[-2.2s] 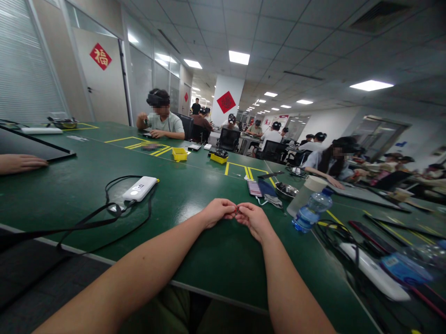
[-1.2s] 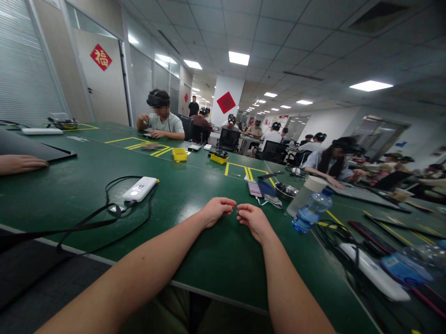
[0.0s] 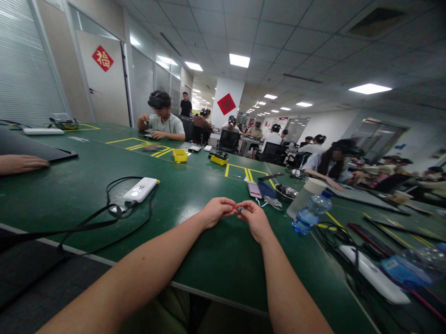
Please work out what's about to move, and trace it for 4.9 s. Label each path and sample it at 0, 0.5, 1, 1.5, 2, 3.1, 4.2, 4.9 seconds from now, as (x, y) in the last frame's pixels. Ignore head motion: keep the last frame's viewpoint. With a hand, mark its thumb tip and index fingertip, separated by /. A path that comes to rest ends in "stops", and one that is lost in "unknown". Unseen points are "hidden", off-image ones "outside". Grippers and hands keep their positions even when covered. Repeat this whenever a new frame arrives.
left hand: (235, 211)/(236, 206) (233, 212)/(234, 207) (227, 207)/(227, 202) (230, 210)/(230, 206) (233, 211)/(232, 207) (235, 213)/(242, 205) (233, 217)/(236, 215) (178, 191)/(179, 191)
right hand: (241, 210)/(240, 207) (239, 214)/(238, 210) (236, 215)/(230, 206) (237, 213)/(235, 210) (237, 212)/(235, 209) (241, 211)/(245, 194) (244, 205)/(242, 204) (241, 208)/(239, 207)

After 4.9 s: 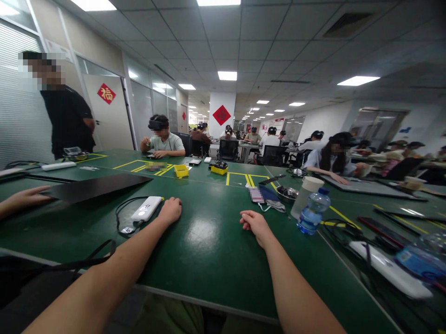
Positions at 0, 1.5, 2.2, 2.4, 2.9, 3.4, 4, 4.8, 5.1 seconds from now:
left hand: (182, 205)/(182, 205) (244, 236)/(247, 226) (227, 225)/(231, 222) (232, 225)/(234, 217) (234, 218)/(236, 213) (233, 223)/(235, 218) (231, 221)/(234, 216) stops
right hand: (243, 215)/(241, 215) (252, 221)/(245, 218) (238, 226)/(236, 224) (238, 222)/(237, 221) (240, 218)/(241, 216) (239, 221)/(239, 216) stops

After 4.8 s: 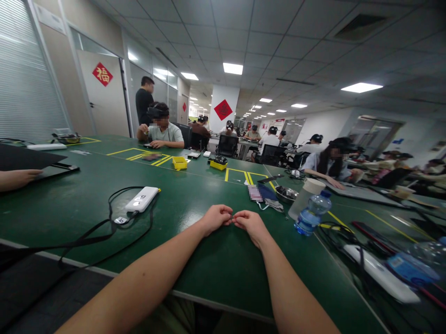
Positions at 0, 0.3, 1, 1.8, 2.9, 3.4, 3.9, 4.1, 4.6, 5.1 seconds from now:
right hand: (236, 220)/(235, 217) (237, 217)/(236, 215) (237, 217)/(237, 215) (241, 216)/(240, 212) (240, 215)/(240, 212) (241, 215)/(240, 212) (242, 211)/(238, 214) (247, 206)/(240, 213) (243, 210)/(238, 212) (238, 216)/(238, 214)

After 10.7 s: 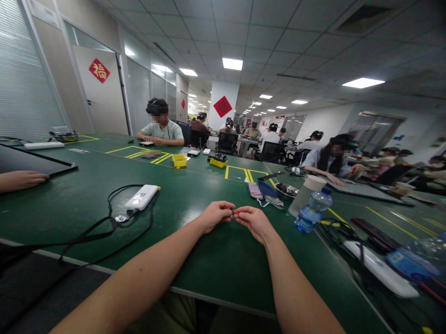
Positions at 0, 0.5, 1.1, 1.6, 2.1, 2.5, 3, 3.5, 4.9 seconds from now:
right hand: (239, 215)/(239, 211) (242, 209)/(239, 211) (240, 213)/(239, 211) (238, 210)/(239, 201) (239, 211)/(236, 207) (239, 215)/(236, 212) (244, 208)/(241, 209) (249, 203)/(240, 210) (239, 212)/(239, 211)

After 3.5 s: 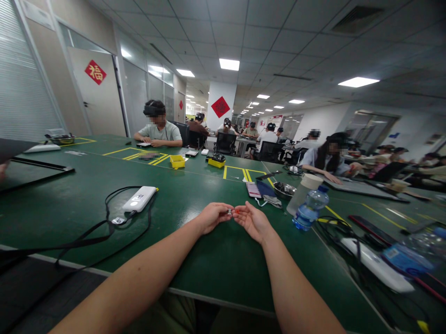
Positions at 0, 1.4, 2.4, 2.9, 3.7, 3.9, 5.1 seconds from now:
left hand: (230, 210)/(233, 208) (234, 213)/(235, 210) (228, 212)/(232, 195) (230, 211)/(231, 211) (206, 202)/(201, 206) (181, 194)/(176, 197) (235, 219)/(233, 213)
right hand: (246, 203)/(237, 209) (236, 211)/(237, 210) (233, 216)/(227, 208) (230, 217)/(232, 200) (235, 211)/(232, 211) (236, 211)/(232, 214) (238, 212)/(234, 214)

